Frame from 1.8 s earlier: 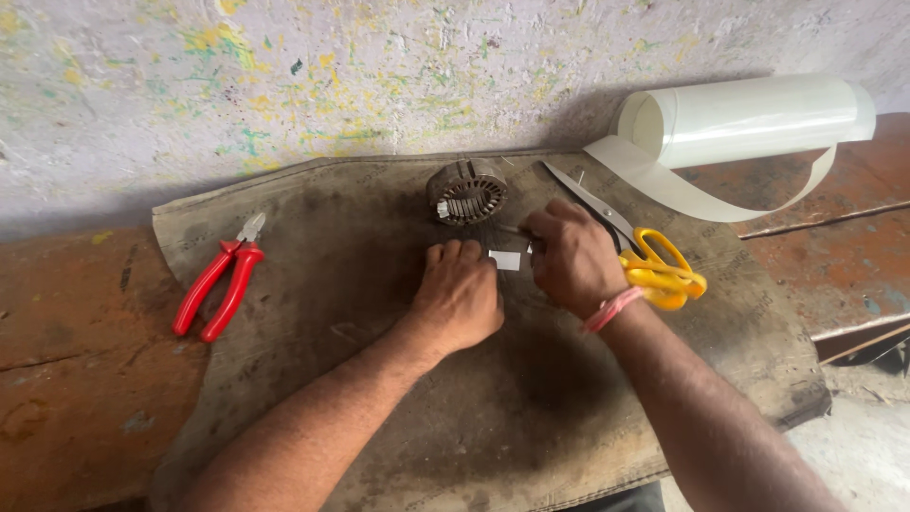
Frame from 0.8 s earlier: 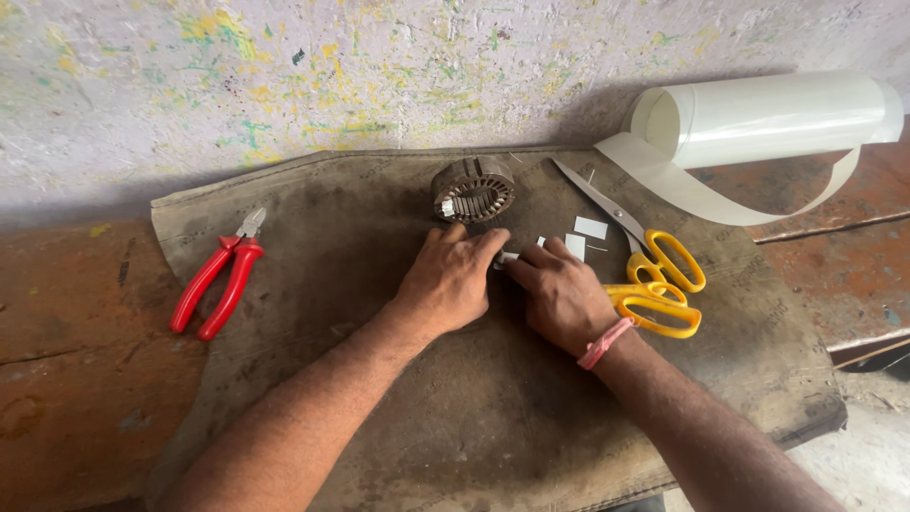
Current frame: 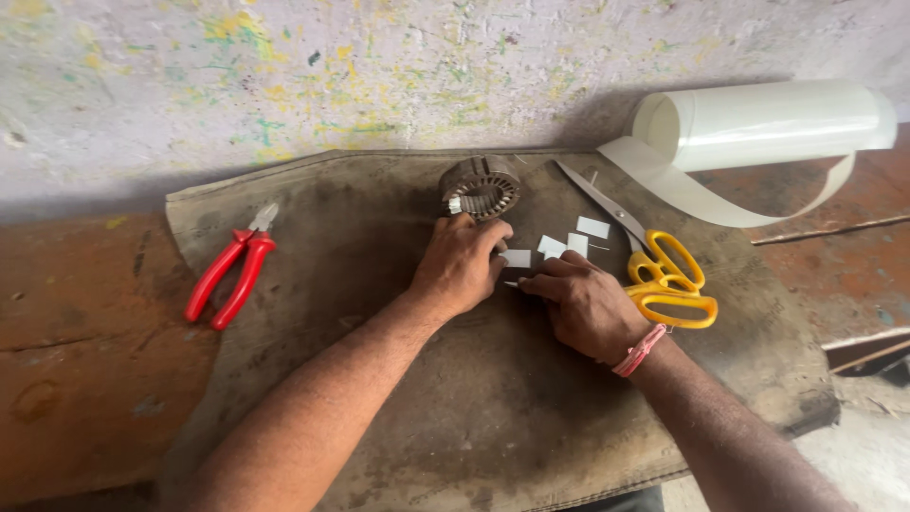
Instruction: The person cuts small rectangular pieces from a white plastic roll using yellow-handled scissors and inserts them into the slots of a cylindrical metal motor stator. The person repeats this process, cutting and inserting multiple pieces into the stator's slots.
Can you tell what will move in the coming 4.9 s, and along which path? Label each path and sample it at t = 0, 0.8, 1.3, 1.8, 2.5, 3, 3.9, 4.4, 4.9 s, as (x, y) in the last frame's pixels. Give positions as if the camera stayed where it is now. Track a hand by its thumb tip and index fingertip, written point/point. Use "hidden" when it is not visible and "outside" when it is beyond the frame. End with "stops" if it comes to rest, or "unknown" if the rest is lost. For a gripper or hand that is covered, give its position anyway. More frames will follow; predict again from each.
small white plastic piece: (516, 259) (485, 219) (478, 200) (473, 198) (475, 203) (477, 203) (476, 199) (475, 193) (507, 247)
left hand: (499, 261)/(510, 236) (466, 225)/(467, 213) (449, 195)/(463, 155) (451, 196)/(462, 157) (444, 199)/(462, 158) (442, 202)/(462, 158) (442, 205)/(462, 158) (446, 203)/(455, 149) (501, 241)/(504, 235)
right hand: (552, 306)/(524, 286) (504, 228)/(501, 228) (484, 235)/(481, 218) (480, 224)/(477, 209) (485, 227)/(480, 189) (485, 226)/(480, 188) (482, 233)/(478, 220) (479, 217)/(486, 210) (543, 239)/(543, 231)

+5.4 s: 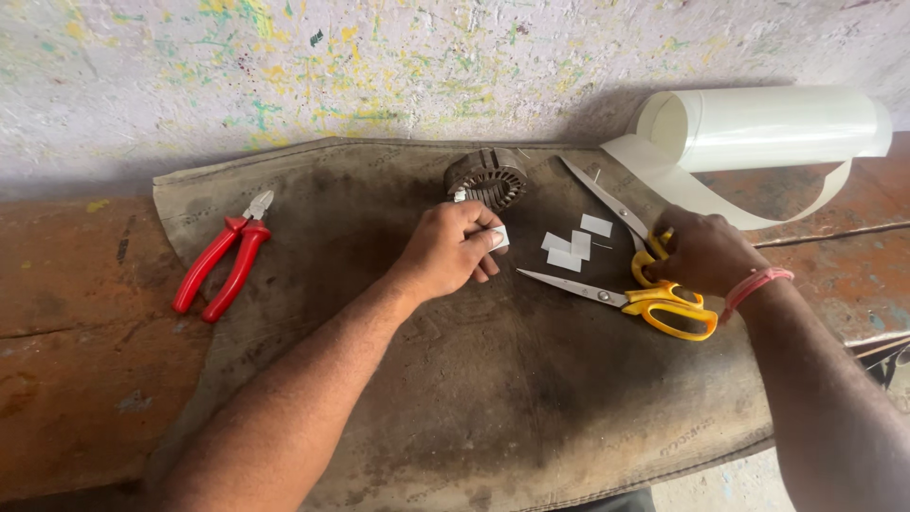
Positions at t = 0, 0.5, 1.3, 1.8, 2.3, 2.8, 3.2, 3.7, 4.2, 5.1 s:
yellow-handled scissors: (637, 229) (609, 257) (551, 255) (549, 257) (550, 258) (550, 258) (549, 259) (600, 236) (643, 224) (654, 225)
small white plastic piece: (499, 238) (498, 232) (508, 149) (501, 149) (502, 151) (502, 151) (498, 154) (506, 178) (508, 269) (513, 283)
left hand: (498, 233)/(498, 237) (496, 226)/(495, 233) (504, 140)/(503, 155) (496, 139)/(497, 151) (496, 141)/(497, 154) (494, 142)/(496, 154) (493, 143)/(493, 156) (509, 167)/(509, 176) (511, 253)/(513, 249) (504, 260)/(518, 244)
right hand: (650, 267)/(664, 236) (653, 315)/(606, 253) (582, 328)/(554, 264) (573, 322)/(555, 263) (576, 328)/(556, 265) (574, 327)/(557, 267) (575, 328)/(559, 267) (604, 284)/(600, 243) (661, 246)/(665, 243) (528, 280)/(528, 258)

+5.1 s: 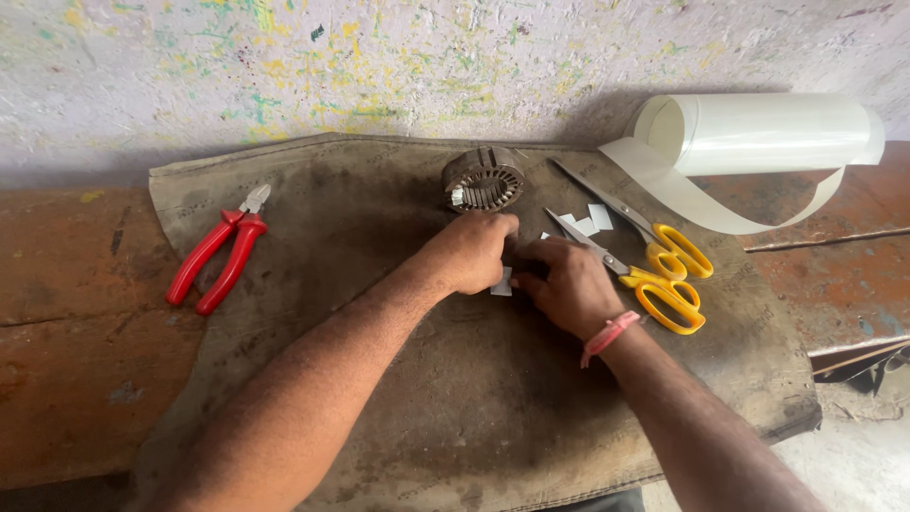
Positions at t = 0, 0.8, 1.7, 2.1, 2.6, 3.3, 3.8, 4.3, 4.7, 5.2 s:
yellow-handled scissors: (627, 273) (627, 273) (627, 273) (627, 273) (627, 273) (704, 291) (662, 315) (652, 319) (651, 328) (640, 300)
small white plastic piece: (502, 283) (500, 284) (499, 288) (497, 287) (499, 285) (507, 273) (512, 278) (512, 278) (512, 276) (508, 263)
left hand: (493, 260)/(507, 244) (478, 270)/(486, 265) (484, 275)/(488, 279) (479, 272)/(484, 278) (475, 282)/(478, 282) (509, 292)/(490, 273) (494, 292)/(485, 288) (489, 292)/(485, 286) (486, 293)/(481, 287) (500, 300)/(486, 273)
right hand: (516, 280)/(517, 258) (513, 279)/(509, 272) (516, 289)/(512, 281) (527, 296)/(512, 284) (533, 297)/(516, 286) (599, 242)/(586, 222) (537, 274)/(541, 271) (526, 275)/(541, 276) (531, 271)/(543, 272) (540, 288)/(522, 264)

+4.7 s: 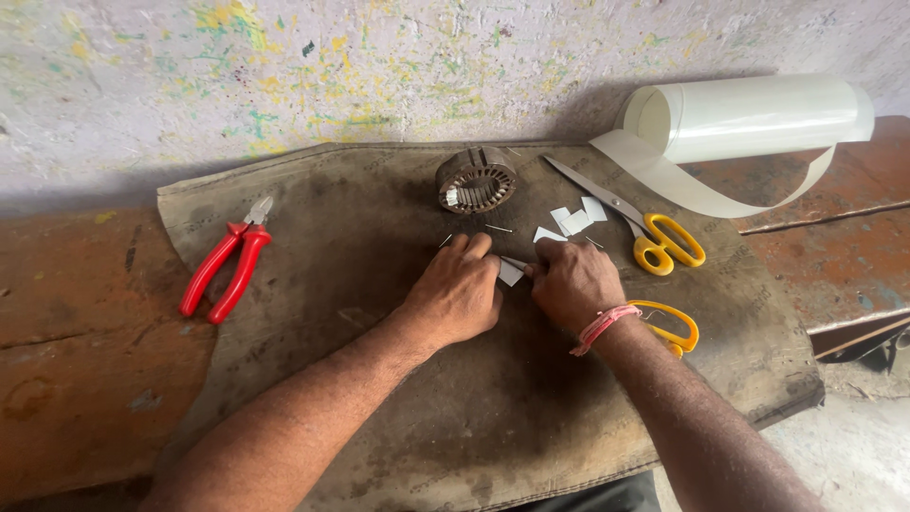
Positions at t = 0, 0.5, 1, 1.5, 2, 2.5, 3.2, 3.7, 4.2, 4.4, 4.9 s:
yellow-handled scissors: (638, 313) (621, 286) (612, 295) (624, 306) (634, 298) (615, 298) stops
small white plastic piece: (510, 272) (506, 259) (507, 259) (507, 262) (502, 261) (513, 265) (494, 247) (492, 260) stops
left hand: (486, 289)/(481, 284) (500, 295)/(486, 270) (477, 273)/(515, 234) (470, 271)/(504, 226) (483, 257)/(509, 231) (505, 252)/(525, 223) (479, 246)/(480, 238) (480, 254)/(480, 249) (472, 252)/(473, 248) (482, 253)/(484, 248) (480, 256)/(477, 255)
right hand: (529, 266)/(542, 266) (538, 282)/(519, 259) (536, 295)/(512, 258) (537, 311)/(513, 278) (544, 301)/(523, 281) (520, 248)/(515, 240) (499, 263)/(501, 234) (498, 278)/(492, 248) (506, 257)/(510, 243) (513, 261)/(514, 255) (500, 276)/(507, 246)

